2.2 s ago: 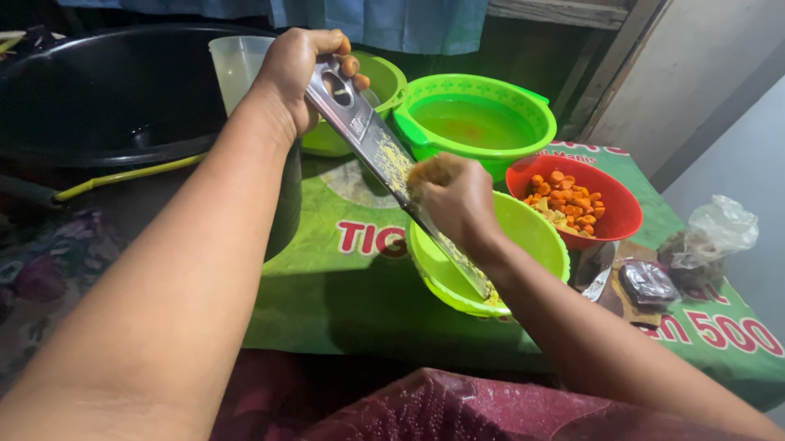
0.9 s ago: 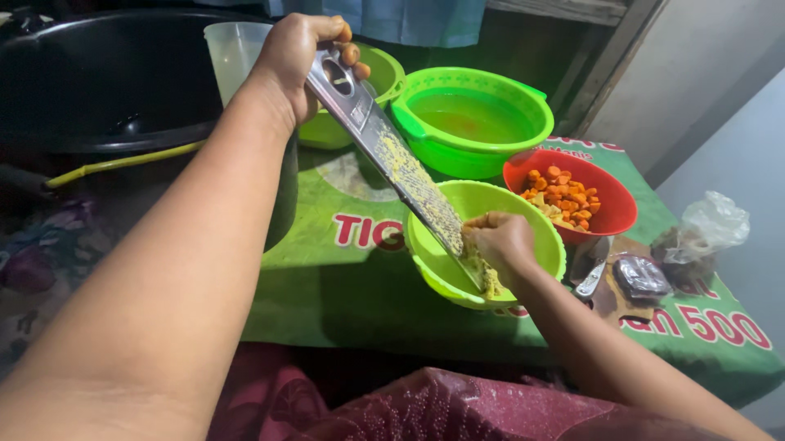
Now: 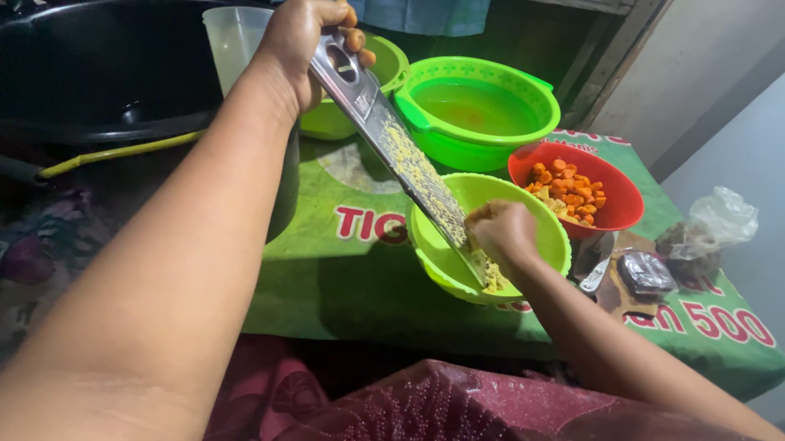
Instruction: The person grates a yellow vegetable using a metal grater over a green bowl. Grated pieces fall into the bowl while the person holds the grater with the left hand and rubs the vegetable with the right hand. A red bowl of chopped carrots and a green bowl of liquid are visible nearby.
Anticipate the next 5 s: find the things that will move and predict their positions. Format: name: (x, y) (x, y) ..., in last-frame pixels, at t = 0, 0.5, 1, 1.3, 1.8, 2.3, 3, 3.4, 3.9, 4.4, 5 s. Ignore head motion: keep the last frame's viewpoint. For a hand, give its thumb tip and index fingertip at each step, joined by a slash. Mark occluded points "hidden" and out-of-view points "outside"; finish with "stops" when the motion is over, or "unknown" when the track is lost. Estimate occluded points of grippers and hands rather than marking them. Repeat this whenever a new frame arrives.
yellow ginger piece: (471, 229) (472, 229) (465, 214) (409, 151) (429, 170) (451, 195) (407, 152) (468, 223) (426, 171) (416, 160) (425, 163)
right hand: (473, 229)/(464, 220) (469, 225)/(465, 216) (463, 216)/(460, 208) (433, 173)/(421, 156) (440, 180)/(431, 168) (451, 205)/(446, 193) (430, 169)/(416, 153) (469, 228)/(467, 220) (440, 184)/(430, 174) (429, 167)/(424, 157) (438, 171)/(432, 163)

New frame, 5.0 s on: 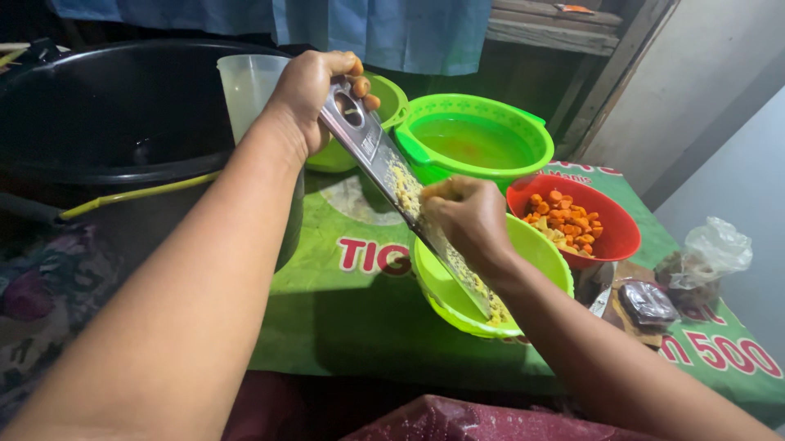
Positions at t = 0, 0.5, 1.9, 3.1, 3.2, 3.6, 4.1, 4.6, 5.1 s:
yellow ginger piece: (424, 202) (419, 198) (431, 189) (444, 203) (466, 242) (442, 213) (449, 224) (454, 231) (463, 242)
right hand: (437, 210)/(431, 202) (433, 208)/(427, 200) (437, 191)/(433, 183) (442, 205)/(440, 197) (468, 235)/(465, 229) (455, 219)/(448, 209) (448, 226)/(454, 227) (453, 229)/(456, 232) (464, 239)/(462, 240)

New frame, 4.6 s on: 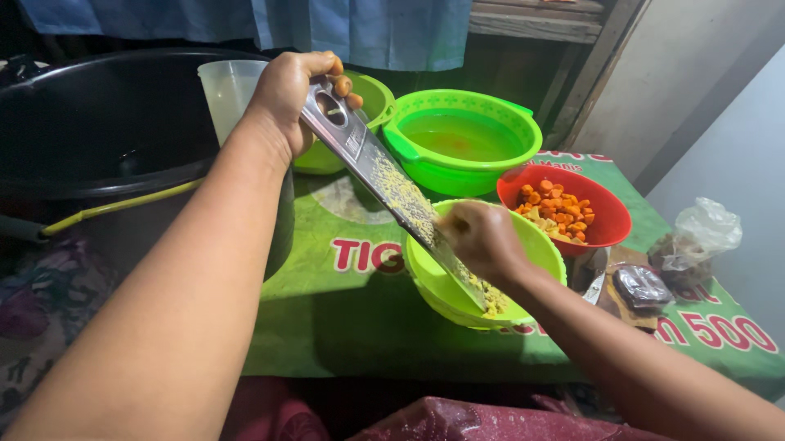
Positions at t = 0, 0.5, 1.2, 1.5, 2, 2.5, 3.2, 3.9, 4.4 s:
yellow ginger piece: (440, 225) (450, 236) (454, 244) (406, 194) (431, 217) (444, 229) (450, 238) (411, 198) (461, 243)
right hand: (440, 224)/(442, 226) (451, 233)/(450, 234) (466, 245)/(459, 241) (419, 200)/(416, 196) (433, 217)/(434, 217) (447, 230)/(453, 235) (455, 238)/(454, 238) (428, 208)/(423, 210) (463, 243)/(462, 240)

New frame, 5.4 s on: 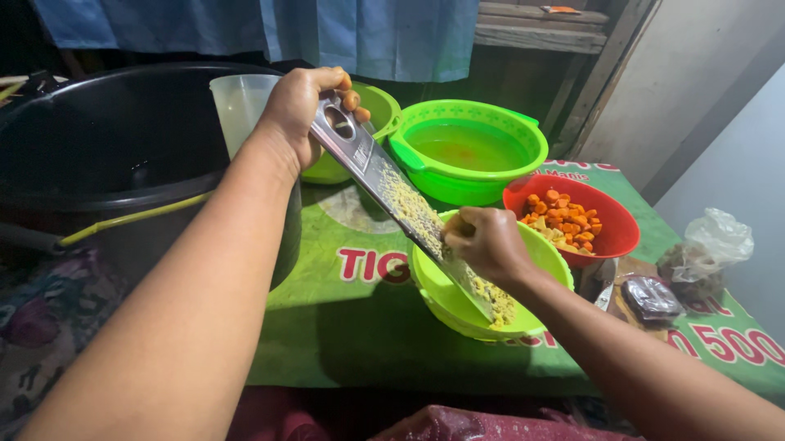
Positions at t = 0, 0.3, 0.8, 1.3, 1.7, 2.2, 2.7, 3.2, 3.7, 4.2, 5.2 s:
metal grater: (405, 206) (405, 205) (404, 205) (407, 203) (406, 205) (406, 205) (391, 196) (404, 206) stops
yellow ginger piece: (445, 234) (431, 225) (448, 234) (439, 221) (432, 226) (447, 237) hidden hidden hidden hidden hidden
right hand: (446, 231)/(444, 231) (444, 227)/(439, 225) (447, 226)/(444, 225) (449, 228)/(444, 228) (443, 228)/(441, 227) (453, 236)/(447, 231) (398, 267)/(401, 177) (464, 255)/(458, 207) (484, 285)/(482, 271) (493, 296)/(488, 270) (540, 225)/(533, 220)

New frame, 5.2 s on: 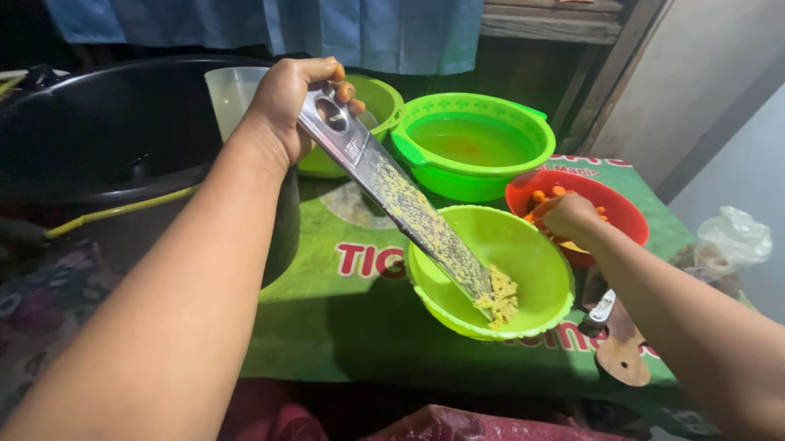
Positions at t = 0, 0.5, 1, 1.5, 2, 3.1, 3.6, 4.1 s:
yellow ginger piece: hidden (534, 200) (467, 254) (460, 259) (454, 247) (402, 204) (406, 204) (418, 212)
right hand: (543, 222)/(537, 216) (532, 205)/(532, 196) (470, 249)/(469, 248) (468, 252)/(455, 250) (459, 247)/(452, 241) (418, 198)/(416, 205) (423, 203)/(419, 207) (424, 214)/(421, 212)

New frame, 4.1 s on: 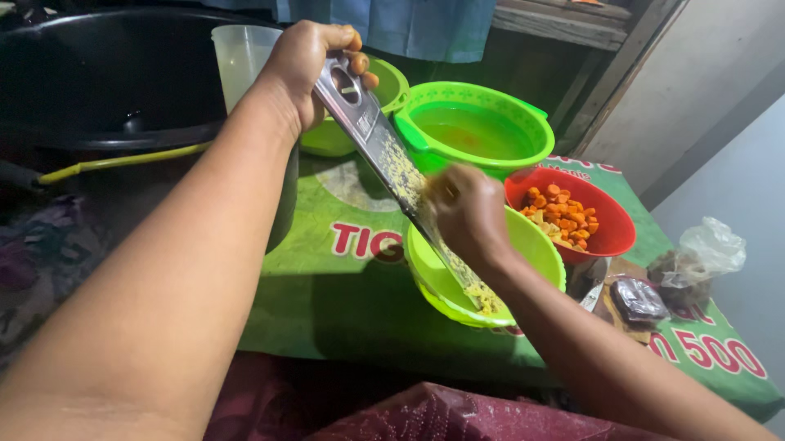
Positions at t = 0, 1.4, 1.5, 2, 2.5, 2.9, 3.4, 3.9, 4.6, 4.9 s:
yellow ginger piece: (430, 192) (457, 233) (450, 219) (453, 228) (452, 229) (444, 209) (446, 212) (440, 205) (416, 178) (445, 224)
right hand: (436, 195)/(433, 193) (464, 228)/(457, 225) (457, 214)/(452, 214) (463, 222)/(453, 221) (463, 221)/(452, 222) (449, 213)/(449, 210) (449, 215)/(450, 214) (447, 211)/(440, 202) (432, 187)/(426, 180) (456, 226)/(449, 224)

